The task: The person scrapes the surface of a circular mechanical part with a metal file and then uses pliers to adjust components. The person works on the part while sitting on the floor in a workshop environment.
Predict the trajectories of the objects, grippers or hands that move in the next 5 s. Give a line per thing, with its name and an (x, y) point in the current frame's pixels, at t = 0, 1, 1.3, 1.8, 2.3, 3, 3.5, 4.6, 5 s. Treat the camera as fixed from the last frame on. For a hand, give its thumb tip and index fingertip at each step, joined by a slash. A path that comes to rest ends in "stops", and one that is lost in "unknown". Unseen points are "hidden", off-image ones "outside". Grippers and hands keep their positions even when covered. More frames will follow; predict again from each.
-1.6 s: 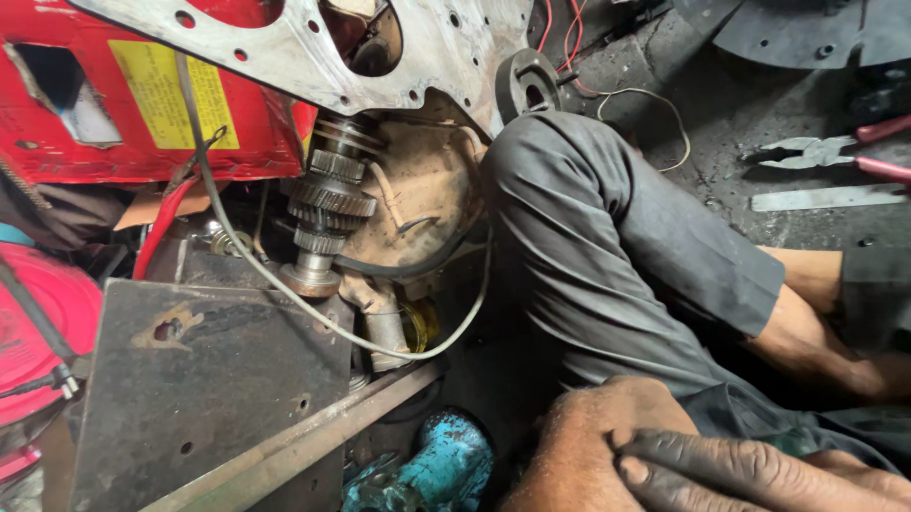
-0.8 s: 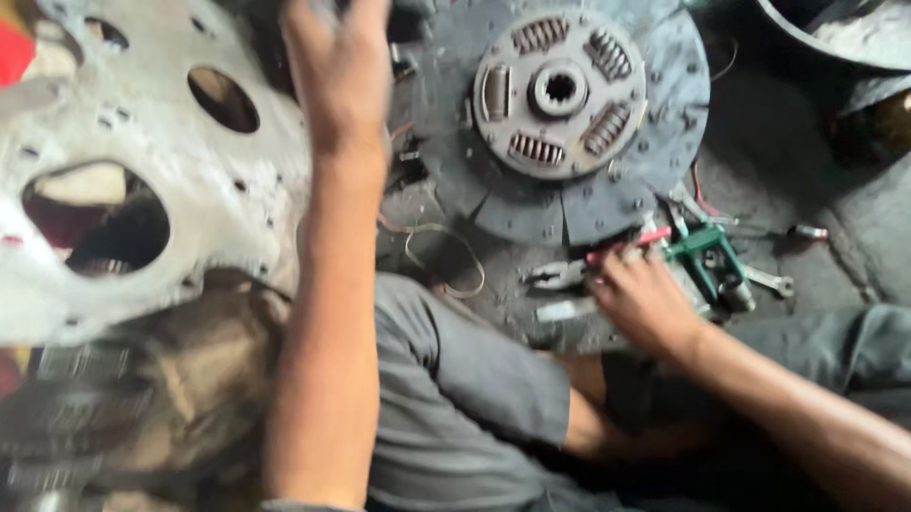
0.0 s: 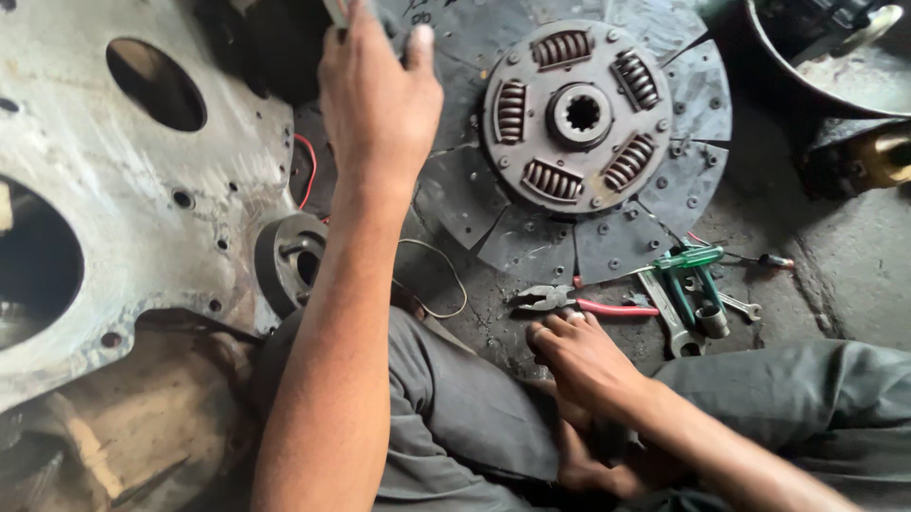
round clutch disc with springs: (579, 117) (581, 104) (581, 101) (572, 106) (563, 103) (572, 109) (562, 102) (568, 105) (571, 107)
flat metal file blade: hidden (592, 311) (600, 302) (604, 287) (623, 295) (629, 303) (611, 255) (611, 285) (608, 311)
left hand: (428, 23)/(386, 19) (455, 57)/(434, 65) (452, 62)/(433, 82) (441, 78)/(419, 102) (430, 104)/(408, 118) (432, 111)/(416, 135) (432, 118)/(417, 135) (432, 113)/(418, 130) (429, 110)/(412, 130)
right hand: (545, 372)/(536, 336) (565, 279)/(575, 259) (568, 263)/(576, 247) (573, 261)/(586, 249) (588, 250)/(601, 240) (589, 243)/(600, 235) (585, 244)/(598, 237) (578, 249)/(590, 245) (567, 257)/(577, 245)

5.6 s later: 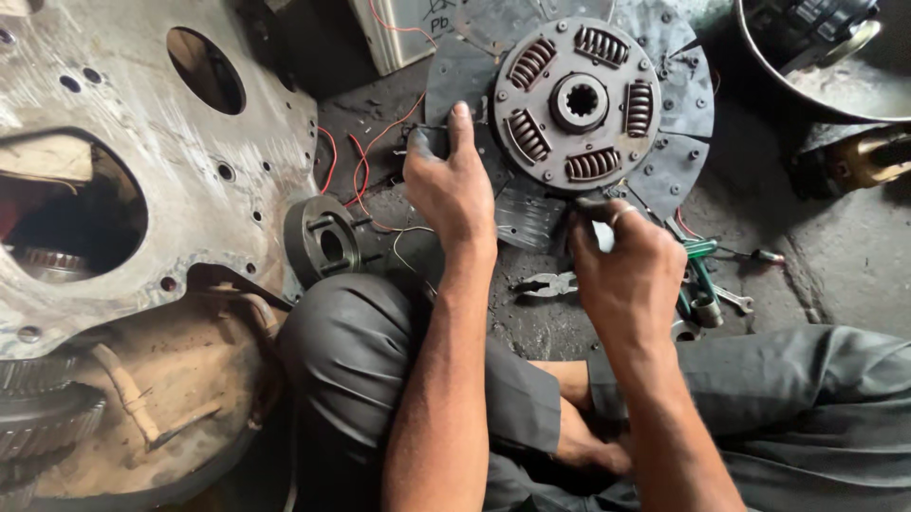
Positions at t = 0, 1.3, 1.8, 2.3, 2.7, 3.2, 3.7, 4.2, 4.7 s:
flat metal file blade: (605, 239) (623, 261) (643, 255) (638, 237) (647, 250) (638, 249) (708, 250) (654, 216) (628, 187)
left hand: (462, 103)/(448, 122) (458, 108)/(444, 126) (456, 98)/(443, 116) (452, 111)/(434, 125) (449, 114)/(439, 132) (446, 114)/(441, 133) (457, 127)/(452, 136) (464, 143)/(456, 155) (459, 142)/(449, 156)
right hand: (584, 241)/(596, 232) (590, 243)/(600, 236) (608, 227)/(619, 217) (609, 226)/(622, 216) (626, 243)/(641, 223) (626, 255)/(663, 236) (672, 283)/(668, 238) (620, 236)/(622, 222) (598, 217)/(609, 200)

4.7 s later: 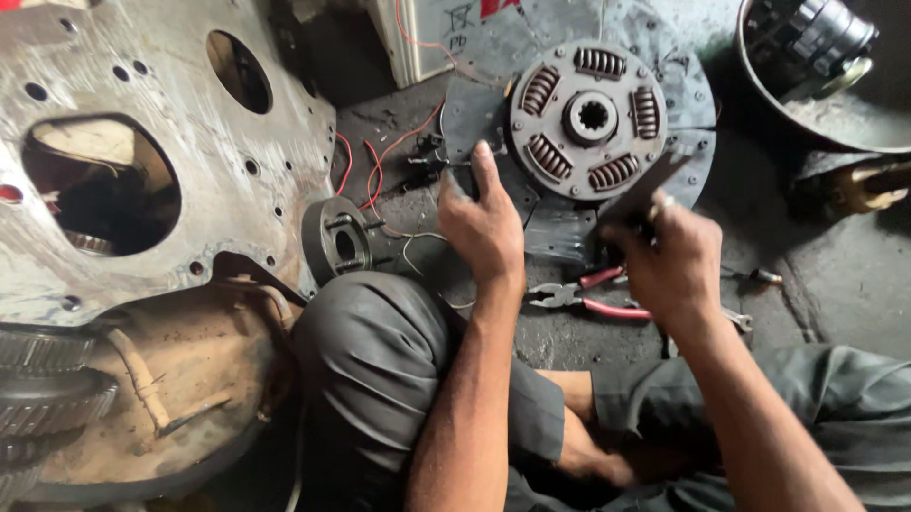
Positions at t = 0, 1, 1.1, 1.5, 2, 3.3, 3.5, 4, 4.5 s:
round clutch disc with springs: (591, 118) (590, 118) (597, 114) (603, 116) (583, 72) (594, 68) (590, 63) (588, 73) (580, 63)
flat metal file blade: (638, 195) (645, 184) (653, 215) (670, 227) (746, 241) (614, 175) (621, 138) (696, 111) (665, 64)
left hand: (478, 144)/(464, 158) (483, 144)/(461, 160) (483, 141)/(469, 155) (488, 141)/(479, 154) (462, 91)/(456, 117) (474, 99)/(468, 127) stops
right hand: (608, 222)/(619, 206) (605, 235)/(626, 224) (609, 227)/(626, 216) (627, 252)/(629, 247) (691, 261)/(696, 265) (581, 162)/(596, 160) (576, 172)/(587, 170) (618, 136)/(615, 133) (606, 99)/(613, 90)

